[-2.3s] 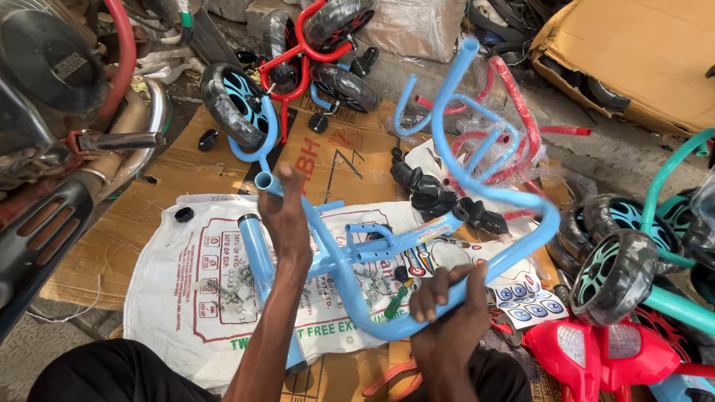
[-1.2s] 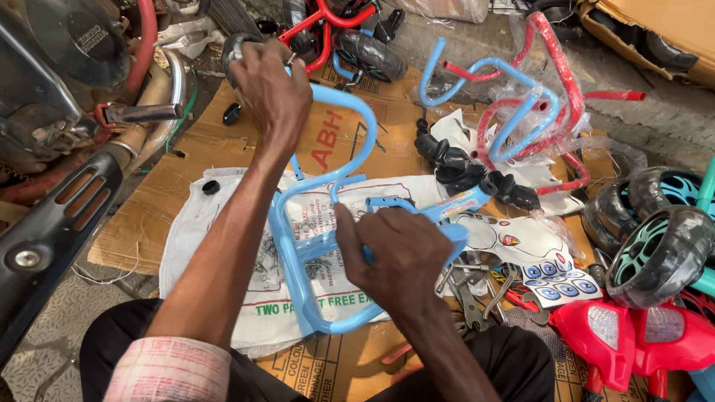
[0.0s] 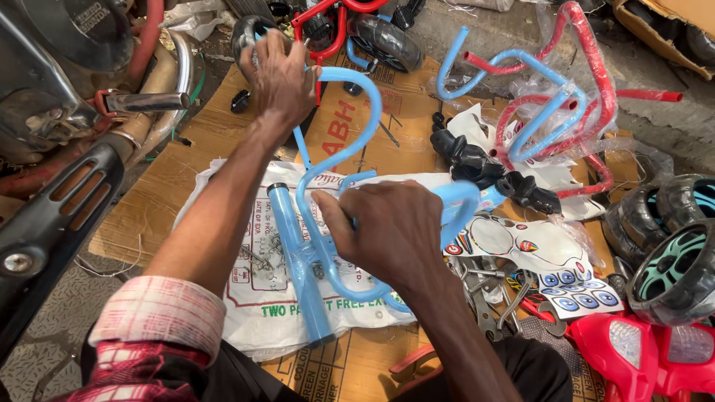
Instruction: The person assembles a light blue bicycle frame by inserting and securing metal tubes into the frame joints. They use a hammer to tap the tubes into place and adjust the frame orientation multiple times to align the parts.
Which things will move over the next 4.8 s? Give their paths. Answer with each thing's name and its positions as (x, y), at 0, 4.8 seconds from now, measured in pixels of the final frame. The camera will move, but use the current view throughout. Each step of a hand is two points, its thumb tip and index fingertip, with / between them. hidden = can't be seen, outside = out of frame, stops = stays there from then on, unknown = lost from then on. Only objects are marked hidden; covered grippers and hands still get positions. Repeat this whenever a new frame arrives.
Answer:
light blue bent metal tube: (324, 212) (461, 257)
left hand: (319, 57)/(301, 49) (468, 197)/(464, 225)
right hand: (319, 196)/(357, 222) (570, 98)/(553, 91)

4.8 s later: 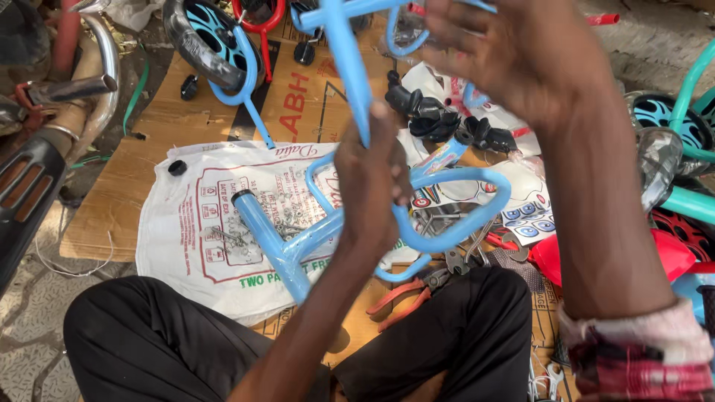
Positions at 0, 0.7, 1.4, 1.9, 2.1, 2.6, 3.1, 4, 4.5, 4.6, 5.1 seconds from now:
light blue bent metal tube: (385, 168) (474, 102) (437, 148) (434, 155) (442, 138) (462, 113) (451, 117) (435, 129) (393, 190) (414, 173) (467, 133)
light blue tricycle main frame: (324, 232) (324, 232) (354, 195) (352, 196) (352, 197) (350, 196) (349, 196) (349, 195) (346, 196) stops
left hand: (378, 108)/(387, 140) (316, 21)/(331, 48) (322, 160)/(317, 164) (336, 155)/(326, 141) (335, 156)/(329, 144) (337, 151)/(331, 146) (340, 154)/(333, 146) (339, 153)/(332, 144) (334, 150)/(324, 143) stops
right hand: outside (490, 149)/(485, 157) (515, 169)/(496, 194) (489, 174)/(477, 192) (488, 176)/(472, 196) (483, 185)/(469, 202) (482, 182)/(468, 201) (474, 179)/(468, 195) (455, 190)/(450, 204) (457, 193)/(451, 203) (456, 182)/(454, 202)

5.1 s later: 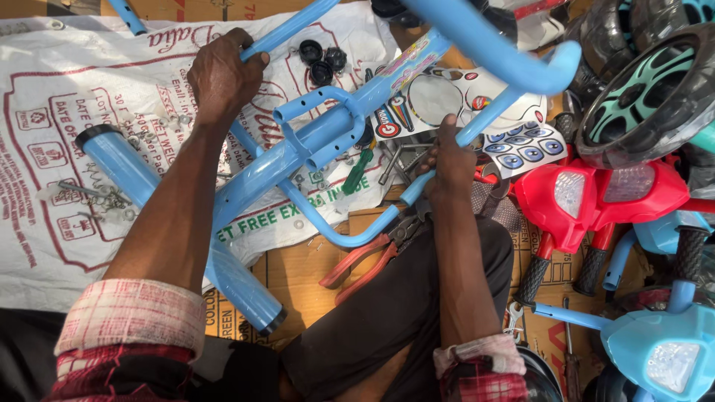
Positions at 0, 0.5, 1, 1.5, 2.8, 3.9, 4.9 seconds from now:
light blue bent metal tube: (475, 39) (458, 63) outside (436, 19) (497, 9) (481, 20) (49, 154)
light blue tricycle main frame: (288, 156) (288, 155) (298, 149) (320, 144) (281, 150) (276, 151) (87, 131)
left hand: (264, 56)/(248, 44) (264, 58)/(246, 40) (268, 54)/(254, 42) (285, 109)/(283, 120) (412, 226)/(396, 209) (400, 226)/(394, 210) (359, 134)/(349, 139)
right hand: (449, 117)/(442, 145) (453, 124)/(439, 152) (444, 123)/(447, 129) (447, 129)/(443, 144) (449, 127)/(441, 147) (460, 133)/(442, 154) outside

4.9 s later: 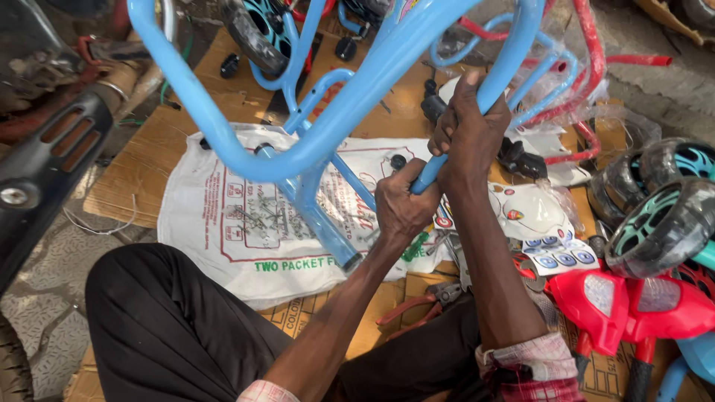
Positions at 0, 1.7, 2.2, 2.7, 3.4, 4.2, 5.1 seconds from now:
light blue bent metal tube: (302, 151) (190, 267) (182, 262) (181, 243) (284, 281) (298, 222) (323, 196)
light blue tricycle main frame: (318, 145) (294, 130) (272, 121) (293, 91) (329, 102) (279, 94) (310, 72)
left hand: (430, 177)/(423, 180) (350, 226)/(333, 180) (325, 231)/(322, 189) (334, 236)/(338, 195) (161, 84)/(8, 5) outside/(76, 7) (215, 40)/(203, 44)
right hand: (472, 68)/(465, 105) (502, 46)/(498, 11) outside/(326, 38) outside/(358, 60) (525, 95)/(520, 150) (432, 25)/(424, 15) outside

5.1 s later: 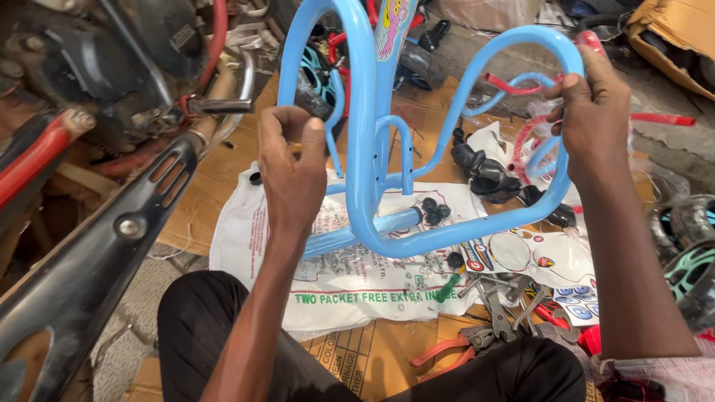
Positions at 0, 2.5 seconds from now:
light blue bent metal tube: (385, 246) (436, 235)
light blue tricycle main frame: (382, 140) (350, 153)
left hand: (319, 118)/(303, 119) (326, 96)/(329, 121)
right hand: (568, 76)/(566, 48) (306, 60)/(319, 32)

